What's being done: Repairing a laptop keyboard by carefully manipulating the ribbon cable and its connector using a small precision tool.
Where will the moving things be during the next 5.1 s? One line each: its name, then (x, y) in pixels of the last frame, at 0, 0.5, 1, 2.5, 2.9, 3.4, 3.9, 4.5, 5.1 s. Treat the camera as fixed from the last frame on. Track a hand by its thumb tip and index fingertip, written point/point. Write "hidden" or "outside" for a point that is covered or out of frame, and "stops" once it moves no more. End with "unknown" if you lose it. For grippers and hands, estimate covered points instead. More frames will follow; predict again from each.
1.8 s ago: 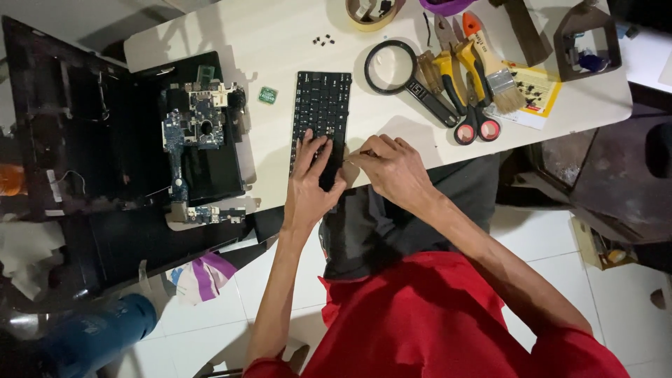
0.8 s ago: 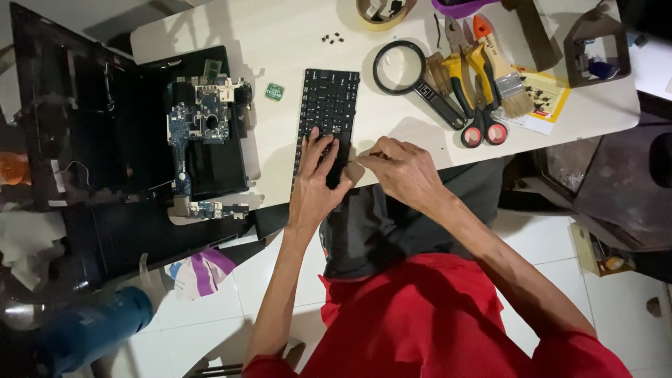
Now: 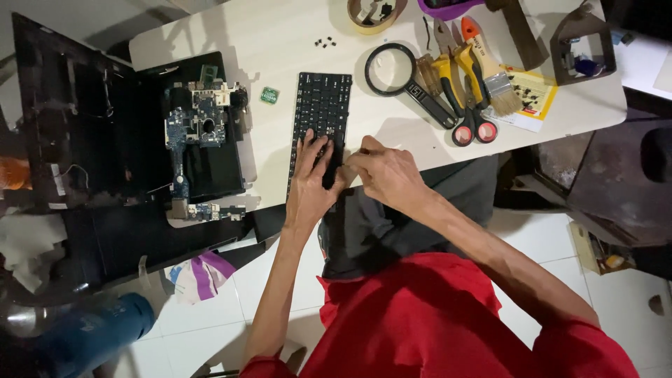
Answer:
black laptop keyboard: (320, 136) (319, 137) (319, 130) (340, 161) (339, 162) stops
small orange precision screwdriver: hidden hidden hidden hidden hidden (388, 144) (385, 146) (382, 149) (374, 144)
left hand: (337, 168)/(332, 139) (339, 171)/(333, 136) (343, 165)/(331, 132) (355, 158)/(360, 133) (360, 159)/(357, 136) (365, 150)/(364, 142) (369, 152)/(363, 145) stops
right hand: (359, 164)/(361, 177) (357, 164)/(353, 165) (365, 146)/(366, 149) (396, 157)/(395, 157) (396, 148)/(387, 153) (392, 152)/(386, 154) (392, 151)/(393, 154) (389, 145)/(391, 147) (381, 142)/(382, 142)

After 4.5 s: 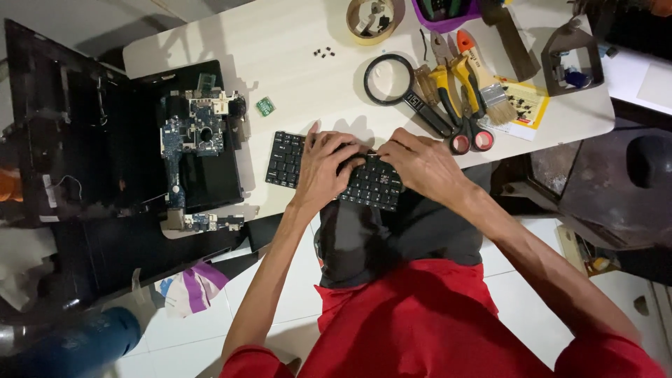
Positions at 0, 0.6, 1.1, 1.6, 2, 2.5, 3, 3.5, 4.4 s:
small orange precision screwdriver: (378, 155) (371, 151) hidden hidden hidden (374, 147) (381, 142) (411, 136) (412, 138)
left hand: (364, 157)/(362, 151) (367, 160)/(360, 152) (362, 160)/(363, 152) (357, 159)/(358, 151) (355, 158)/(354, 150) (361, 165)/(353, 150) (351, 162)/(353, 150) (343, 161)/(348, 124) (347, 156)/(341, 151)
right hand: (385, 152)/(387, 154) (377, 149)/(379, 149) (372, 149)/(381, 148) (374, 148)/(379, 149) (377, 154)/(381, 152) (378, 146)/(375, 146) (388, 141)/(390, 140) (358, 158)/(361, 150) (358, 160)/(360, 152)

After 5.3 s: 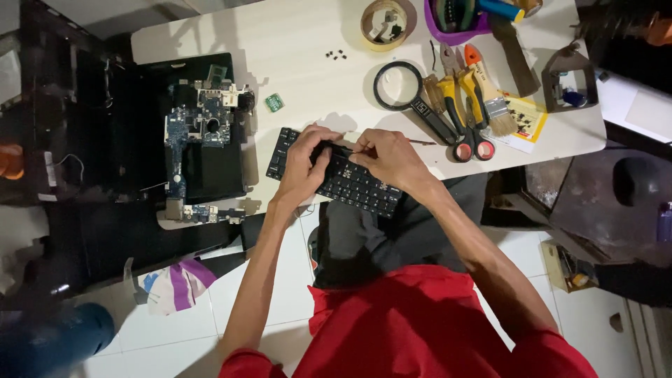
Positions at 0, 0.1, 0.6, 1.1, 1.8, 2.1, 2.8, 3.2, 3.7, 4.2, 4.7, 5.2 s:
black laptop keyboard: (337, 173) (337, 173) (334, 173) (328, 171) (324, 170) (322, 172) (322, 172) (325, 172) (323, 169) (328, 173) (335, 174) (349, 198)
black spacebar keycap: (340, 149) (340, 149) (340, 148) (343, 148) (340, 146) (337, 151) (329, 138) (328, 120) stops
left hand: (330, 146)/(342, 138) (325, 139)/(338, 131) (310, 137)/(324, 127) (312, 140)/(322, 132) (327, 153)/(323, 148) (325, 152)/(321, 150) (313, 140)/(313, 137) (315, 124)/(315, 119) (312, 152)/(314, 139) (345, 198)/(345, 227) (356, 203)/(355, 226) (380, 224)/(376, 242)
right hand: (356, 160)/(359, 155) (358, 158)/(361, 153) (357, 152)/(356, 150) (352, 163)/(352, 144) (351, 156)/(344, 144) (355, 151)/(347, 145) (361, 153)/(352, 148) (359, 154)/(352, 148) (358, 153)/(350, 148) (357, 162)/(351, 159) (368, 163)/(359, 160) (381, 192)/(378, 186)

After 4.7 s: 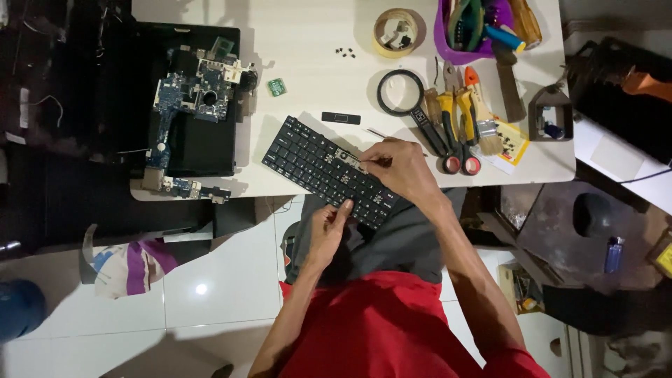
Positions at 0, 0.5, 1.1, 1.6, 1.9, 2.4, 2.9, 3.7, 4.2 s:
black laptop keyboard: (333, 172) (344, 198) (353, 234) (345, 198) (345, 187) (348, 178) (348, 173) (353, 178) (353, 182)
black magnifying glass: (415, 111) (415, 111) (415, 111) (415, 111) (415, 111) (415, 111) (415, 111) (424, 111) (437, 160)
left hand: (348, 204)/(344, 227) (367, 227)/(360, 245) (378, 245)/(381, 260) (379, 221)/(383, 218) (347, 159)/(346, 152) (352, 150)/(350, 147) (351, 150)/(353, 147) (355, 154)/(356, 152) (351, 158)/(357, 157)
right hand: (369, 165)/(361, 162) (382, 195)/(381, 188) (373, 217)/(370, 216) (369, 171)/(364, 168) (364, 154)/(360, 155) (377, 148)/(375, 143) (476, 122)/(479, 109) (423, 126)/(437, 116) (437, 165)/(450, 150)

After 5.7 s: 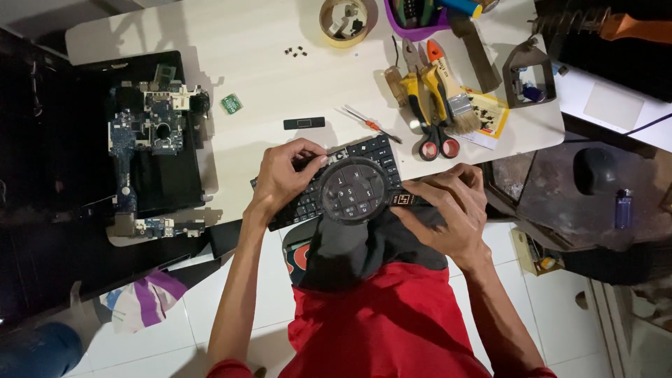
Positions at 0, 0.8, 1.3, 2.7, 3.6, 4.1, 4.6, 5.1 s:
black magnifying glass: (391, 196) (389, 204) (383, 205) (365, 210) (428, 153) (394, 201) stops
left hand: (323, 162)/(324, 157) (313, 153)/(324, 153) (308, 152)/(323, 149) (306, 152)/(323, 148) (311, 156)/(322, 152) (327, 166)/(329, 154) stops
right hand: (394, 199)/(401, 178) (391, 204)/(400, 185) (384, 205)/(391, 187) (373, 211)/(376, 192) (427, 160)/(443, 147) (396, 202)/(405, 181) stops

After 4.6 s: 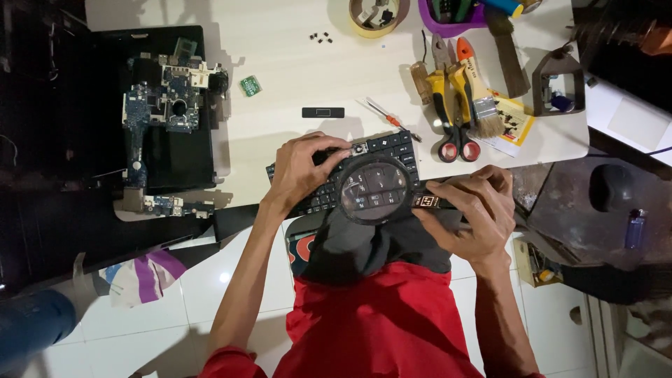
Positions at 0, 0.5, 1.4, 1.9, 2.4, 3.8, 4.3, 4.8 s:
black laptop keyboard: (343, 174) (342, 174) (349, 177) (357, 161) (353, 175) (348, 169) stops
black magnifying glass: (413, 197) (414, 198) (444, 89) (436, 98) stops
left hand: (346, 152)/(351, 147) (344, 151)/(352, 146) (344, 154)/(349, 147) (329, 161)/(323, 154) (344, 200)/(340, 201) (321, 206)/(324, 208) stops
right hand: (414, 200)/(426, 179) (413, 199)/(426, 178) (447, 104)/(461, 88) (391, 159)/(407, 130) (357, 146)/(340, 133) (342, 203)/(343, 200) (332, 203)/(333, 205) (336, 208)/(332, 205)

